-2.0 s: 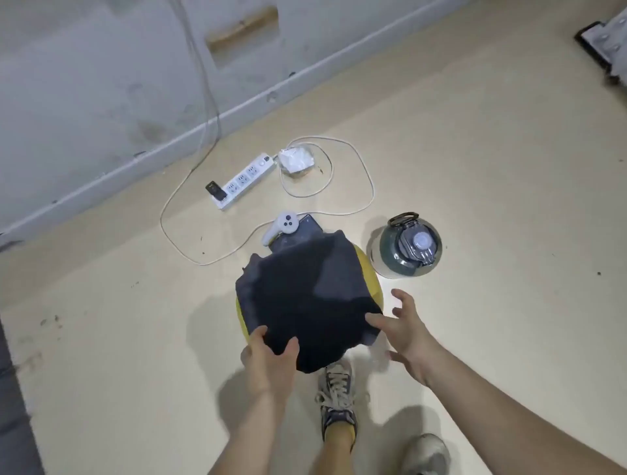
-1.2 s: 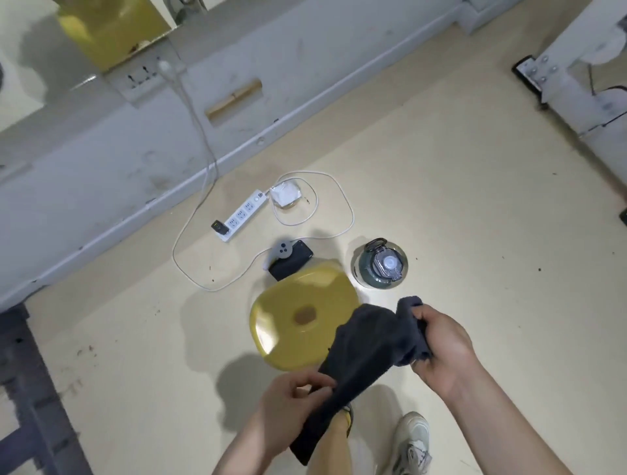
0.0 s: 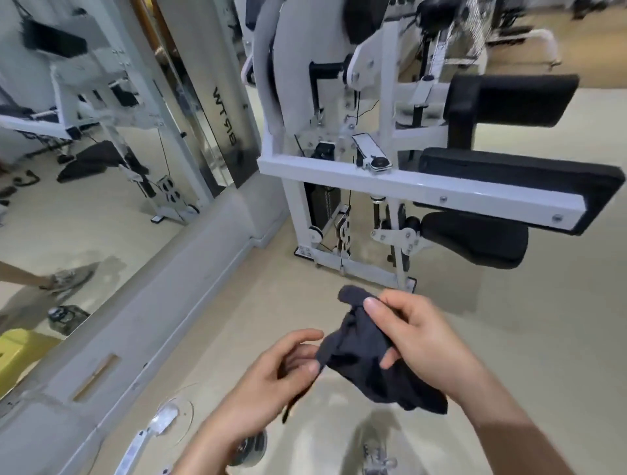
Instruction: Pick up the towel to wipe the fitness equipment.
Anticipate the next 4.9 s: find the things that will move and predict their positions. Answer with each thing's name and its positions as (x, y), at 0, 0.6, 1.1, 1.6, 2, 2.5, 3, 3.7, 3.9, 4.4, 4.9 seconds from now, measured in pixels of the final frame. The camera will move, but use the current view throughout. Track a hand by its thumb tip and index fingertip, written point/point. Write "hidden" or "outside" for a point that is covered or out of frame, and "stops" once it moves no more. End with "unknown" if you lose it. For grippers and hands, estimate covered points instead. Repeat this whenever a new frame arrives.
dark gray towel: (367, 353) (432, 183) (477, 142) (420, 172) (361, 143) (358, 156) (368, 151) (374, 42) (386, 47) (388, 44) (370, 69)
left hand: (319, 364)/(324, 336) (422, 147)/(432, 155) (409, 133)/(421, 144) (383, 147)/(395, 155) (340, 119)/(345, 120) (360, 131)/(354, 122) (364, 138)/(367, 135) (360, 45)/(361, 39) (378, 42)/(374, 28) (371, 36)/(373, 34) (352, 35)/(365, 30)
right hand: (363, 299)/(377, 329) (435, 155)/(446, 160) (511, 86)/(507, 83) (420, 164)/(427, 158) (362, 133)/(359, 125) (357, 138)/(354, 132) (362, 157)/(368, 138) (360, 58)/(360, 41) (357, 60)/(375, 32) (373, 56)/(377, 33) (372, 52)/(363, 48)

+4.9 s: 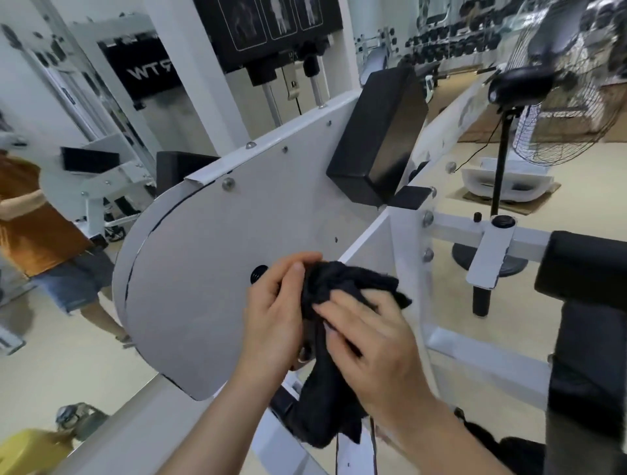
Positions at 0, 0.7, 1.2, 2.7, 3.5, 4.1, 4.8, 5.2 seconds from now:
dark gray towel: (333, 338) (341, 275) (370, 306) (178, 191) (252, 173) (220, 216) (271, 305) (172, 346)
left hand: (299, 265)/(324, 259) (256, 337)/(267, 291) (358, 266)/(344, 253) (125, 259)/(123, 204) (160, 236)/(183, 185) (148, 222)/(178, 192) (187, 350)/(203, 321) (155, 311)/(175, 281)
right hand: (336, 308)/(322, 290) (334, 239)/(343, 248) (421, 288)/(404, 261) (180, 182)/(204, 143) (246, 205)/(256, 174) (209, 249)/(216, 224) (246, 315)/(266, 304) (142, 370)/(164, 331)

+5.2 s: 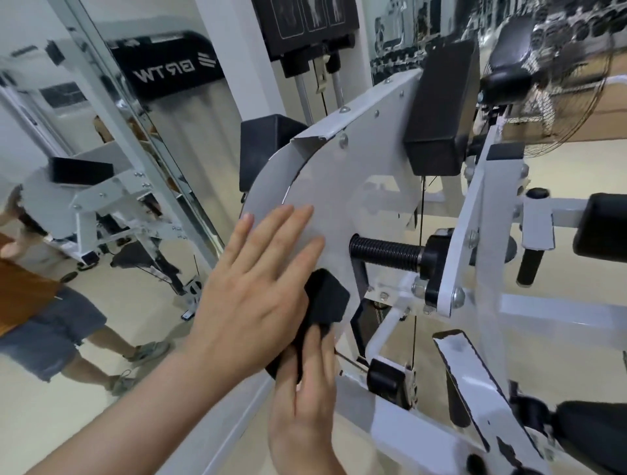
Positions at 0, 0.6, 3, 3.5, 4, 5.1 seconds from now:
dark gray towel: (321, 304) (301, 119) hidden hidden (285, 260) (328, 408)
left hand: (293, 271)/(307, 239) (250, 206)/(264, 169) unknown
right hand: (292, 333)/(311, 289) (317, 102)/(322, 131) unknown

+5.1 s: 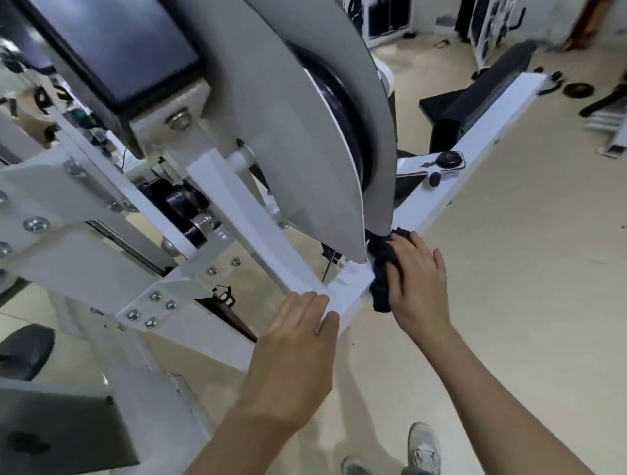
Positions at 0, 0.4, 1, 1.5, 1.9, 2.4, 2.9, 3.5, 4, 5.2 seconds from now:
dark gray towel: (384, 266) (403, 242) (435, 214) (482, 179) (433, 173) (351, 173) (378, 182) (418, 138) (468, 150) (513, 91)
white swivel handle lever with chipped edges: (416, 165) (416, 165) (416, 165) (416, 165) (416, 165) (389, 188) (386, 182) (403, 147) (409, 140) (412, 144)
left hand: (312, 345)/(328, 323) (353, 350)/(367, 295) (426, 234)/(406, 228) (429, 201)/(419, 204) (439, 185)/(439, 185) (432, 174)/(413, 157) (421, 169)/(402, 152) (425, 152)/(409, 148) (416, 162)/(405, 149) (519, 135)/(507, 119)
right hand: (389, 268)/(379, 252) (405, 237)/(395, 220) (437, 235)/(415, 210) (496, 185)/(470, 176) (446, 160)/(427, 157) (354, 157)/(341, 160) (376, 166)/(357, 167) (417, 128)/(399, 133) (482, 139)/(462, 158) (533, 98)/(513, 92)

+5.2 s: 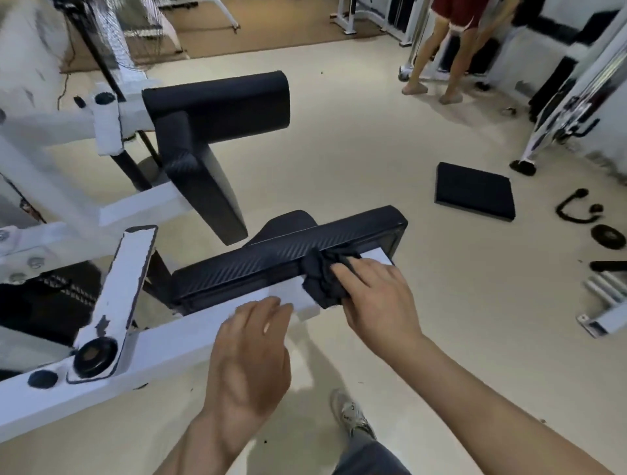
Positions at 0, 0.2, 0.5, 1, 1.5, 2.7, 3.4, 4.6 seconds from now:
dark gray towel: (328, 274) (373, 262) (396, 238) (373, 296) (388, 298) (351, 283) (219, 358) outside
left hand: (263, 354)/(279, 316) (329, 316)/(338, 281) (376, 281)/(389, 274) (373, 326)/(346, 288) (366, 340)/(371, 328) (349, 271)/(335, 316) (250, 353)/(222, 375) outside
right hand: (344, 301)/(329, 275) (393, 278)/(381, 252) (403, 247)/(395, 239) (364, 302)/(376, 282) (365, 285)/(362, 255) (323, 305)/(312, 317) (230, 350)/(228, 356) (35, 419)/outside

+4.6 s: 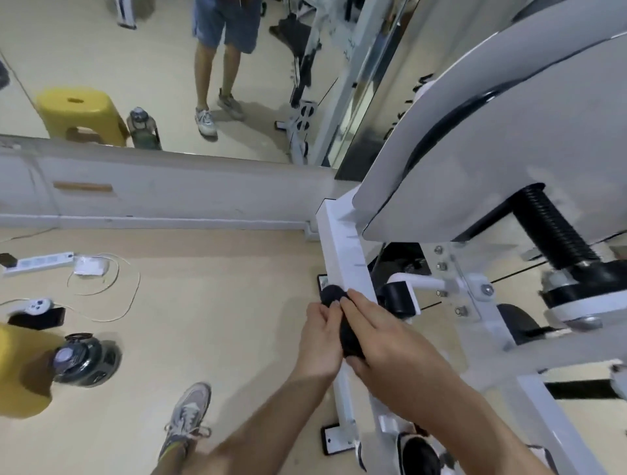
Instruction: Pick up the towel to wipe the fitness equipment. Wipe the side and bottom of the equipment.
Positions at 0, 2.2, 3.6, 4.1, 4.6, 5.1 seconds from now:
dark gray towel: (343, 318) (367, 186) (360, 180) (345, 205) (339, 231) (353, 285)
left hand: (337, 302)/(339, 319) (391, 178)/(417, 167) (368, 162)/(385, 169) (345, 183)/(354, 189) (307, 193)/(331, 204) (303, 255)/(344, 269)
right hand: (354, 367)/(345, 309) (326, 187)/(371, 173) (344, 195)/(385, 189) (328, 229)/(356, 224) (323, 232)/(354, 238) (332, 281)/(357, 274)

